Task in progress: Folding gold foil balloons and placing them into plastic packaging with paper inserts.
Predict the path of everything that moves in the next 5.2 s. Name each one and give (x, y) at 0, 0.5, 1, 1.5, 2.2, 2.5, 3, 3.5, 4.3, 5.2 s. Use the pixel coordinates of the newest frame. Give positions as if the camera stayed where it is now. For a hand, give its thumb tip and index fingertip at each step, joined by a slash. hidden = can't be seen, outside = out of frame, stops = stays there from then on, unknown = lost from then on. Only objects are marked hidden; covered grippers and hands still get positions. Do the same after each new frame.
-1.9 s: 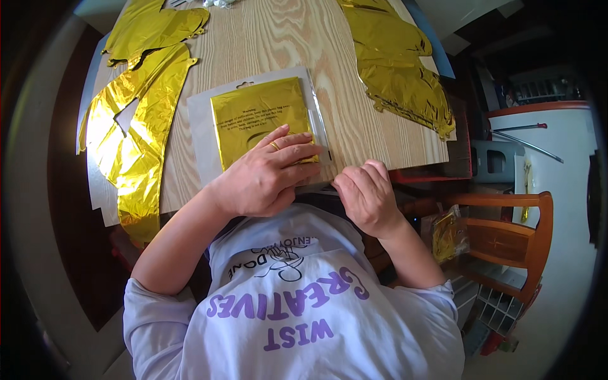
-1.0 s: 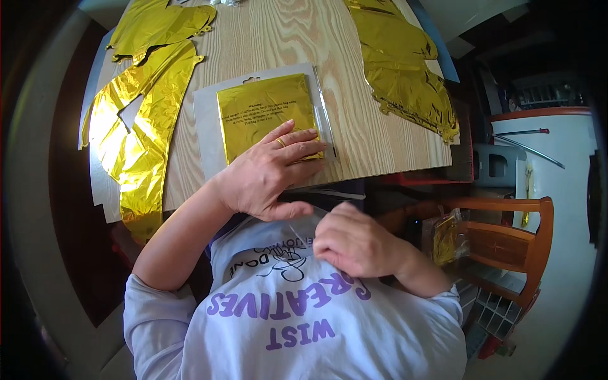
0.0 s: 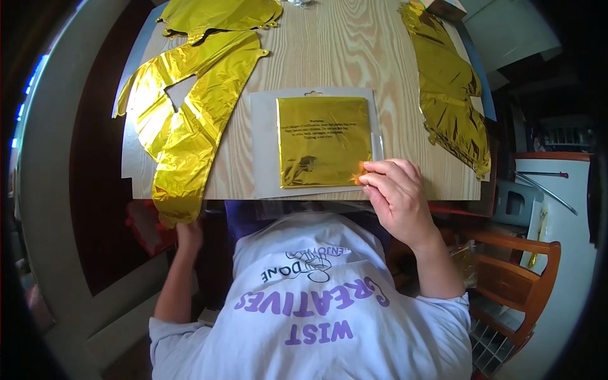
clear packet with folded gold balloon: (318, 142) (318, 142) (322, 145) (322, 149) (306, 169) (440, 217) hidden hidden hidden hidden
gold foil letter A balloon: (198, 112) (198, 112) (198, 112) (198, 112) (198, 112) (198, 112) (198, 112) (198, 112) (189, 112) (160, 65)
left hand: (197, 212)/(197, 211) (183, 197)/(182, 198) (267, 217)/(263, 202) (269, 199)/(259, 197) (284, 216)/(301, 194) (373, 249)/(405, 248) (325, 214)/(346, 207) (206, 183)/(205, 169) (156, 127)/(160, 137) (146, 62)/(138, 71)
right hand: (368, 188)/(368, 180) (369, 200)/(367, 182) (373, 201)/(370, 186) (378, 184)/(391, 170) (409, 209)/(425, 193) (475, 222)/(464, 206) (468, 182)/(466, 183) (461, 177)/(461, 179) (225, 152)/(226, 141) (230, 90)/(241, 61)

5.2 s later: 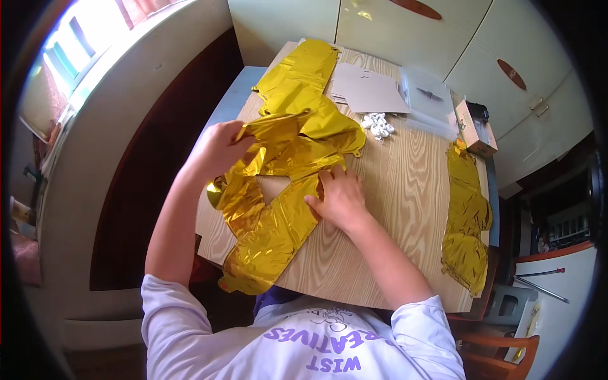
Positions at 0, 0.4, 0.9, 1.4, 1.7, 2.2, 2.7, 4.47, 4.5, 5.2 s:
gold foil letter A balloon: (261, 152) (176, 128) (122, 136) (426, 206) (460, 209) (390, 202) (410, 243) stops
gold foil balloon with lobed edge: (465, 217) (465, 217) (465, 217) (465, 217) (465, 217) (465, 217) (465, 217) (460, 213) (460, 214) (491, 224)
left hand: (249, 141)/(238, 143) (138, 115)/(134, 124) (99, 147)/(108, 135) (341, 262)/(339, 215) (298, 264)/(305, 246) (313, 224)/(307, 200) (368, 242)/(389, 216) (463, 173)/(457, 155) (463, 173)/(457, 155) (465, 223)/(457, 208)
right hand: (309, 198)/(323, 174) (295, 174)/(307, 148) (319, 161)/(331, 130) (479, 156)/(472, 144) (530, 148)/(517, 143) (415, 169)/(421, 175) (456, 169)/(462, 171) (466, 163)/(467, 169) (468, 165)/(468, 170) (515, 223)/(511, 222)

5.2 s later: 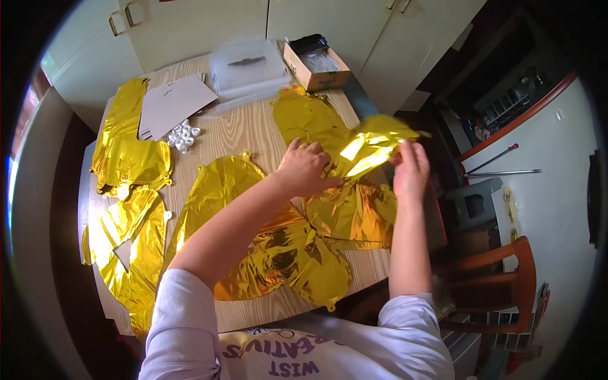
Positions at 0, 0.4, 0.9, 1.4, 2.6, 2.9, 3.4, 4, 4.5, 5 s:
gold foil balloon with lobed edge: (371, 161) (464, 241) (488, 210) (228, 233) (211, 227) stops
gold foil letter L balloon: (123, 147) (123, 147) (123, 147) (123, 147) (123, 139) (124, 132) (120, 135) (126, 133) stops
left hand: (339, 176)/(324, 163) (326, 204)/(325, 159) (329, 193)/(329, 166) (251, 267)/(230, 232) (139, 167)/(140, 165) (126, 151)/(123, 151) (124, 170)/(117, 141) (106, 156)/(105, 140) (115, 164)/(120, 152) (117, 163)/(119, 153)
right hand: (409, 142)/(403, 142) (511, 266)/(513, 250) (526, 168)/(516, 159) (223, 126)/(229, 140) (236, 164)/(240, 155) (189, 169)/(190, 166) (143, 153)/(140, 147) (143, 164)/(143, 160) (157, 171)/(153, 167) (150, 168)/(152, 168)

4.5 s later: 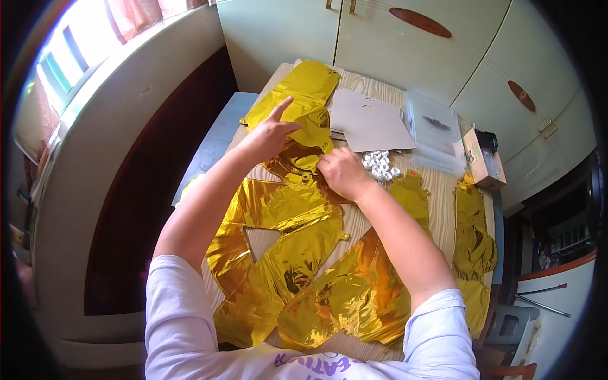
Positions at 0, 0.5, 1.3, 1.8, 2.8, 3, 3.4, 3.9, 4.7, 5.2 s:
gold foil letter L balloon: (304, 114) (304, 115) (298, 117) (296, 118) (295, 116) (297, 119) (375, 257) (376, 312) (372, 350) (362, 340)
left hand: (282, 137)/(295, 129) (288, 138)/(298, 130) (290, 156)/(309, 129) (278, 140)/(287, 133) (282, 146)/(292, 131) (279, 144)/(289, 132) (281, 137)/(283, 131) (325, 270)/(320, 273) outside/(393, 375) (315, 360)/(316, 349)
right hand: (327, 174)/(323, 167) (325, 168)/(324, 169) (314, 152)/(324, 140) (314, 169)/(317, 144) (317, 114)/(316, 111) (324, 111)/(317, 106) (498, 306)/(494, 302) (428, 353)/(424, 350) (447, 344)/(445, 338) (401, 354)/(412, 349)

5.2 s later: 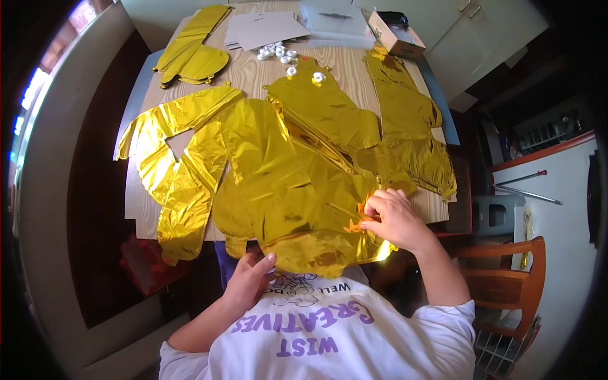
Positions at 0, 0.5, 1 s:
gold foil letter L balloon: (299, 204) (312, 195) (322, 165)
left hand: (271, 255)/(274, 247) (273, 182)/(272, 169) (282, 142)/(273, 102)
right hand: (365, 225)/(374, 215) (409, 224)/(403, 225) (392, 207)/(386, 192)

